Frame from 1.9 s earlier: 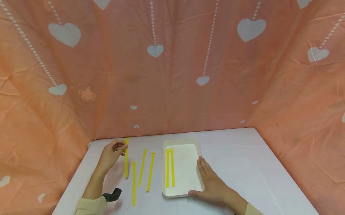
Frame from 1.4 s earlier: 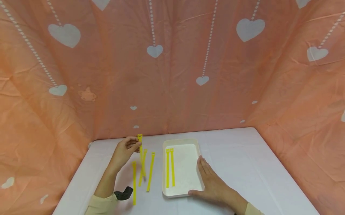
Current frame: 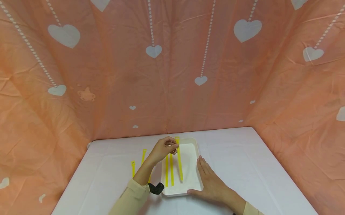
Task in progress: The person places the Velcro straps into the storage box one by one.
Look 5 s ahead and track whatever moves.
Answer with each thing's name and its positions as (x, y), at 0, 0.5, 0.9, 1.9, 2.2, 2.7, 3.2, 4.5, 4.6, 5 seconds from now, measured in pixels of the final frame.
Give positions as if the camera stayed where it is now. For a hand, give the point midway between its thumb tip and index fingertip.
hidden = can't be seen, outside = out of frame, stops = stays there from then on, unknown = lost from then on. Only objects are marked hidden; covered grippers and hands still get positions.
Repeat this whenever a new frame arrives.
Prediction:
yellow Velcro strap: (180, 159) (185, 160) (190, 163) (195, 165) stops
left hand: (176, 145) (182, 147) (185, 150) (190, 154) (190, 154) (189, 154) (181, 150) (143, 154) (141, 155) (132, 159)

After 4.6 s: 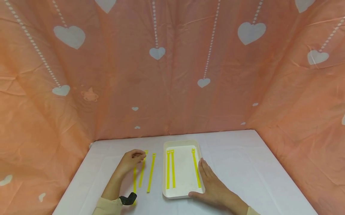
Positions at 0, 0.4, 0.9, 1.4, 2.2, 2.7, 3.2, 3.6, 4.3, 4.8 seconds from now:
yellow Velcro strap: (135, 184) (135, 184) (135, 184) (134, 185) (134, 185) (134, 184) (133, 183) (132, 180) (138, 171) (147, 167)
left hand: (143, 155) (133, 160) (132, 164) (132, 167) (132, 169) (131, 169) (129, 166) (128, 163) (135, 152) (143, 147)

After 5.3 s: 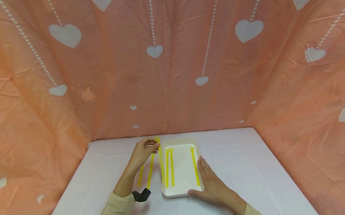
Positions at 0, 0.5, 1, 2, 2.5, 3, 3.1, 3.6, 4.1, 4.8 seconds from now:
yellow Velcro strap: (161, 162) (173, 163) (182, 163) (189, 163) (189, 164) stops
left hand: (157, 143) (168, 144) (178, 145) (184, 147) (184, 151) (185, 152) (185, 152) (185, 153) (185, 153) (179, 149)

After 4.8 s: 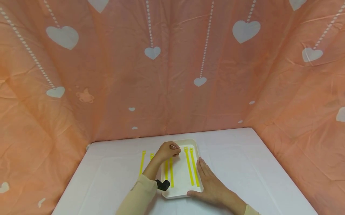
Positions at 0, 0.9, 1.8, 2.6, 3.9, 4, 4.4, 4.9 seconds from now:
left hand: (178, 150) (153, 149) (140, 153) (140, 158) stops

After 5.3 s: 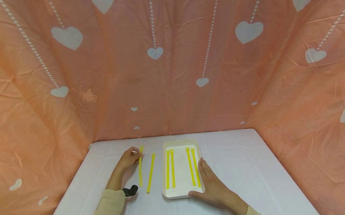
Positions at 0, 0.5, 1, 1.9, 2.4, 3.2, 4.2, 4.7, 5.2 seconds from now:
yellow Velcro strap: (140, 166) (139, 164) (147, 160) (167, 159) (179, 160) (184, 165) stops
left hand: (139, 155) (140, 150) (147, 149) (167, 147) (176, 150) (180, 153) (181, 156) stops

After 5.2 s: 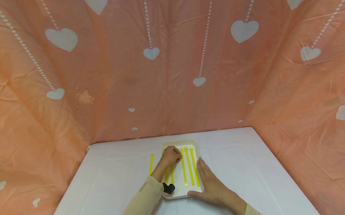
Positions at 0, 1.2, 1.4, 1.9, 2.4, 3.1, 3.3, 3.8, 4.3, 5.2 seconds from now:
yellow Velcro strap: (150, 170) (150, 170) (150, 170) (149, 174) (145, 173) (145, 172) (146, 172) (145, 171) (147, 169) (166, 157)
left hand: (179, 156) (150, 153) (148, 156) (148, 162) (148, 163) (148, 163) (148, 163) (147, 161) (148, 157) (163, 145)

